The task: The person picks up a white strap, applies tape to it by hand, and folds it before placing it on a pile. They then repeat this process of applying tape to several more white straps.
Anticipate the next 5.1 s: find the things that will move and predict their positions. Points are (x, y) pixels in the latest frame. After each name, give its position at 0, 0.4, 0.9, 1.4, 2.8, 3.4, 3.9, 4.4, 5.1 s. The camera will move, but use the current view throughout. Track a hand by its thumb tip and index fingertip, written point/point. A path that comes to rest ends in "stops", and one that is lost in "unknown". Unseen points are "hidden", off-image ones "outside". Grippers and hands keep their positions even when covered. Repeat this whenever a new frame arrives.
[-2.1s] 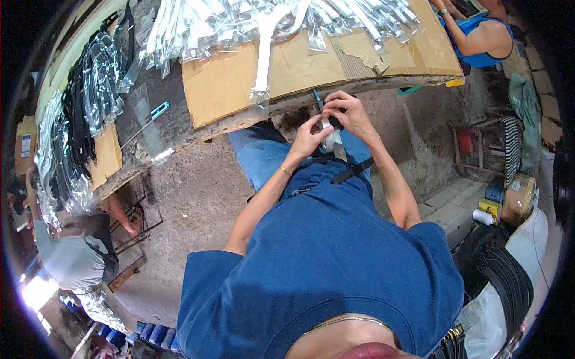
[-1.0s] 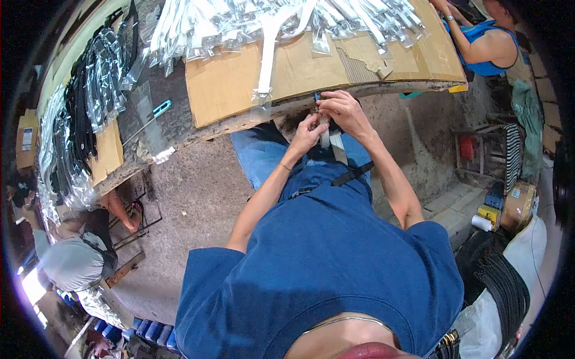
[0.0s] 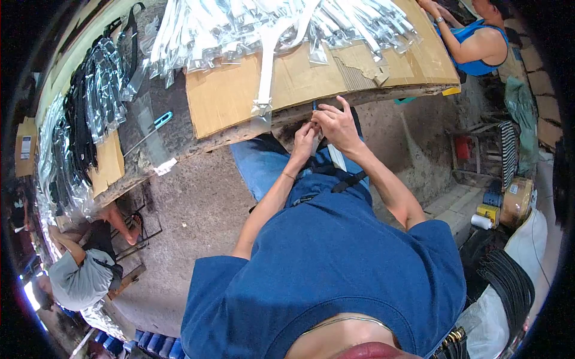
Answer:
white tape roll: (315, 142) (315, 143) (313, 142) (313, 141) (305, 152) (298, 151) (291, 158) (287, 153) (247, 125)
left hand: (315, 128)/(320, 128) (315, 129)/(319, 125) (316, 129)/(319, 124) (318, 127)/(322, 125) (309, 146)/(314, 139) (313, 158)/(307, 133) (307, 171)/(299, 136) (305, 165)/(297, 127) (255, 131)/(253, 135)
right hand: (318, 120)/(317, 117) (319, 120)/(317, 116) (319, 119)/(317, 115) (318, 119)/(316, 115) (319, 113)/(320, 91) (304, 138)/(304, 101) (312, 126)/(341, 79) (291, 146)/(313, 90) (255, 105)/(269, 74)

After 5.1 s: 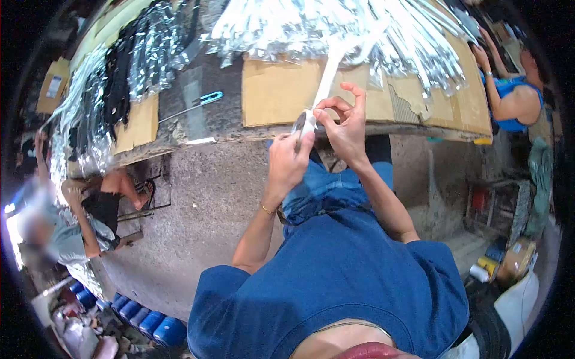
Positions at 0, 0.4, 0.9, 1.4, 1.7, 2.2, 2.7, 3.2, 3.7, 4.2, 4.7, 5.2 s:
white tape roll: (303, 127) (261, 113) (220, 101) (228, 100) stops
white Y-shaped suspender strap: (338, 48) (338, 48) (338, 48) (339, 47) (337, 45) (336, 48) (337, 56) (338, 59) (340, 60) stops
left hand: (311, 135)/(306, 138) (256, 99)/(238, 108) (270, 94)/(261, 84) (333, 55)/(330, 45) (330, 47)/(328, 37) (329, 48)/(327, 39) (335, 69)/(325, 51) (334, 71)/(327, 67) (342, 88)/(342, 85) (342, 101)/(340, 94) (342, 110)/(342, 108) (343, 106)/(341, 102)
right hand: (318, 111)/(339, 86) (270, 91)/(290, 76) (352, 87)/(349, 78) (361, 50)/(359, 49) (345, 41)/(345, 44) (340, 38)/(341, 42) (341, 41)/(344, 25) (341, 48)/(339, 25) (343, 50)/(339, 23) (344, 50)/(342, 23) (344, 50)/(343, 23) (351, 102)/(373, 78)

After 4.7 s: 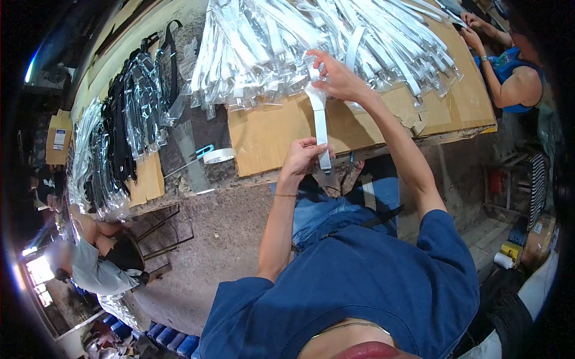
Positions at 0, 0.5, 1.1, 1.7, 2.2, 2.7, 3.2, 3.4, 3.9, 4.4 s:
white Y-shaped suspender strap: (316, 94) (315, 99) (317, 101) (318, 103) (315, 104) (315, 102) (315, 103) (315, 101) (315, 103) (314, 107)
left hand: (327, 148)/(327, 144) (327, 143)/(325, 138) (327, 144)/(321, 136) (325, 145)/(317, 135) (324, 138)/(315, 129) (315, 120)/(308, 116) (314, 110)/(305, 106) (313, 108)/(305, 102) (313, 105)/(308, 101) (312, 106)/(307, 108)
right hand: (316, 84)/(308, 54) (332, 140)/(352, 107) (341, 140)/(364, 113) (339, 144)/(361, 118) (324, 89)/(334, 60) (325, 93)/(336, 60) (325, 96)/(336, 64) (325, 97)/(337, 63) (324, 98)/(337, 64) (318, 106)/(321, 103)

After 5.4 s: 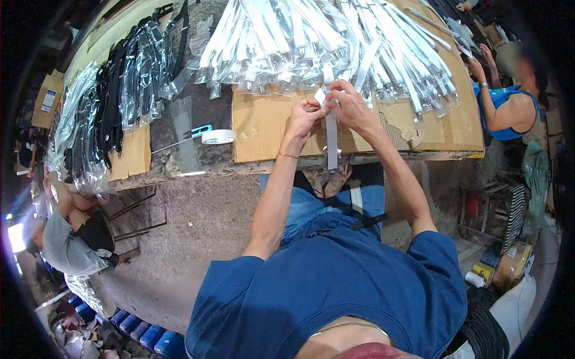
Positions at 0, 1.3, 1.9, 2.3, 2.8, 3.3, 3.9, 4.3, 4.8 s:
white tape roll: (218, 136) (218, 136) (218, 136) (218, 136) (218, 136) (218, 136) (218, 136) (218, 136) (231, 136)
white Y-shaped suspender strap: (327, 103) (328, 101) (346, 78) (343, 87) (347, 92) (349, 86) (334, 94) (333, 101) (333, 101)
left hand: (326, 109)/(319, 105) (332, 109)/(323, 102) (345, 96)/(341, 76) (343, 99)/(345, 93) (337, 96)/(355, 101) (350, 98)/(352, 100) (331, 103)/(323, 95) (302, 118)/(295, 105) (235, 138)/(228, 132)
right hand: (331, 104)/(330, 98) (333, 98)/(338, 83) (358, 80)/(348, 82) (356, 95)/(336, 102) (353, 70)/(350, 75) (354, 76)/(363, 77) (375, 77)/(378, 93) (361, 115)/(364, 116) (251, 130)/(259, 127)

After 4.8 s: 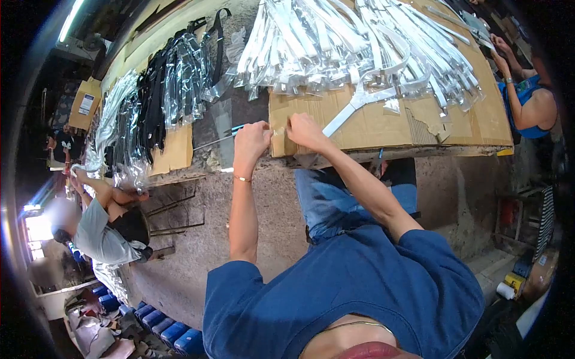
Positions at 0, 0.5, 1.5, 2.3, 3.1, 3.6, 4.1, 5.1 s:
white tape roll: (268, 133) (346, 201) (370, 182) (369, 176) (353, 187) (320, 156) (294, 144) (256, 128)
left hand: (272, 133)/(265, 128) (348, 201)/(348, 194) (373, 173)/(374, 172) (373, 166)/(374, 165) (352, 176)/(353, 173) (322, 160)/(316, 150) (274, 125)/(265, 127) (360, 95)/(356, 84)
right hand: (287, 126)/(294, 124) (364, 191)/(369, 188) (383, 164)/(385, 154) (385, 161)/(389, 155) (353, 180)/(365, 138) (326, 142)/(340, 107) (287, 123)/(295, 97) (375, 88)/(385, 74)

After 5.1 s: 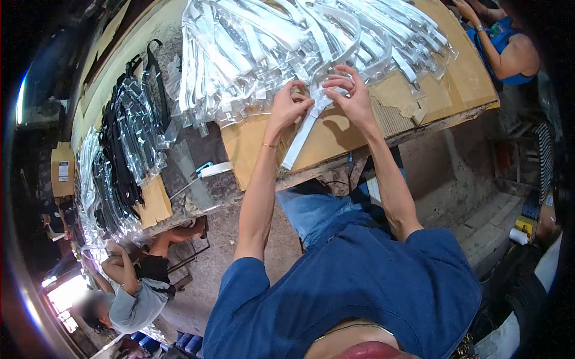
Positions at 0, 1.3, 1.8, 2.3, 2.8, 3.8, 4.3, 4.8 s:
left hand: (312, 100)/(306, 87) (316, 100)/(310, 94) (316, 99)/(310, 94) (317, 106)/(311, 95) (322, 108)/(312, 93) (363, 153)/(363, 146) (362, 158)/(358, 158) (358, 171)/(365, 170)
right hand: (327, 90)/(334, 68) (323, 101)/(328, 84) (324, 101)/(329, 83) (324, 101)/(335, 78) (345, 100)/(348, 83) (375, 148)/(382, 119) (379, 155)/(380, 143) (371, 172)/(371, 167)

